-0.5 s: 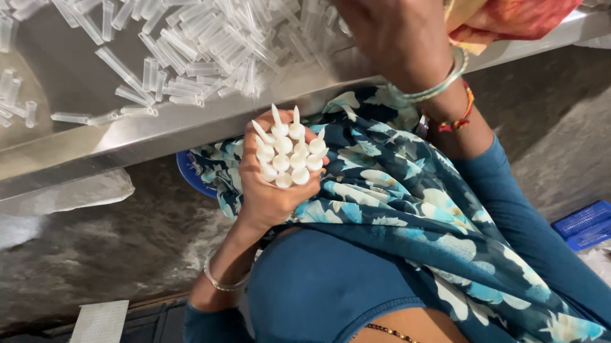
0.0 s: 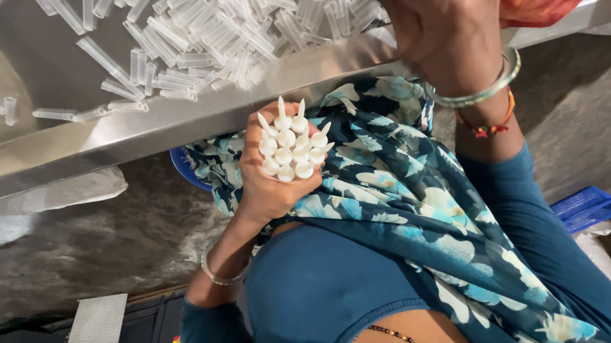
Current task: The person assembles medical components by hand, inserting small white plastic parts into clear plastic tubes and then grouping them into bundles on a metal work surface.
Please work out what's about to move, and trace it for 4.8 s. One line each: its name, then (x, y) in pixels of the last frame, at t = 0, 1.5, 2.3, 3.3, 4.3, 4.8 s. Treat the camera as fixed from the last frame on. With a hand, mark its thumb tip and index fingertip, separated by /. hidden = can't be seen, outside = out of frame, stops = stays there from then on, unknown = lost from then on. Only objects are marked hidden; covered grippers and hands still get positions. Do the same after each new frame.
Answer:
bundle of white pointed plastic parts: (291, 146) (303, 148) (321, 162) (311, 156) (325, 157) (326, 161)
clear plastic tube: hidden (338, 131) (355, 152) (349, 148) (359, 148) (360, 149)
clear plastic tube: hidden hidden (348, 131) (330, 129) (345, 131) (346, 136)
clear plastic tube: hidden hidden hidden (359, 23) (338, 117) hidden
left hand: (321, 166)/(293, 112) (326, 172)/(304, 110) (339, 182)/(328, 118) (331, 182)/(317, 114) (341, 181)/(324, 100) (341, 181)/(327, 102)

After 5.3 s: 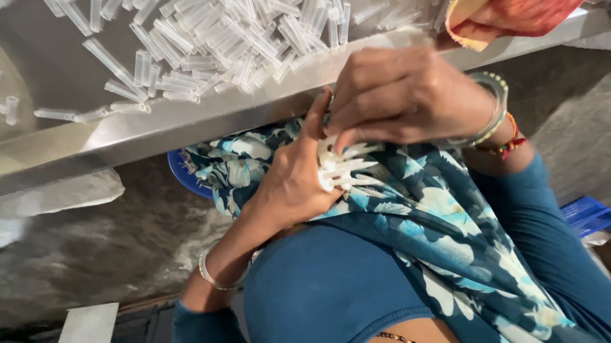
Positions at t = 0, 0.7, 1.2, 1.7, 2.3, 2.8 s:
bundle of white pointed plastic parts: (336, 167) (321, 153) (331, 157) (318, 154) (328, 155) (351, 159)
clear plastic tube: hidden (330, 111) (348, 120) (326, 111) (342, 117) hidden
clear plastic tube: (326, 122) (306, 123) (325, 130) (302, 124) (317, 127) hidden
left hand: (343, 180)/(317, 89) (340, 180)/(304, 81) (345, 176)/(315, 84) (336, 180)/(296, 82) (346, 183)/(309, 84) (352, 181)/(332, 96)
right hand: (348, 147)/(340, 130) (386, 46)/(381, 37) (368, 153)/(356, 138) (372, 39)/(375, 25) (383, 137)/(371, 123) (377, 183)/(367, 123)

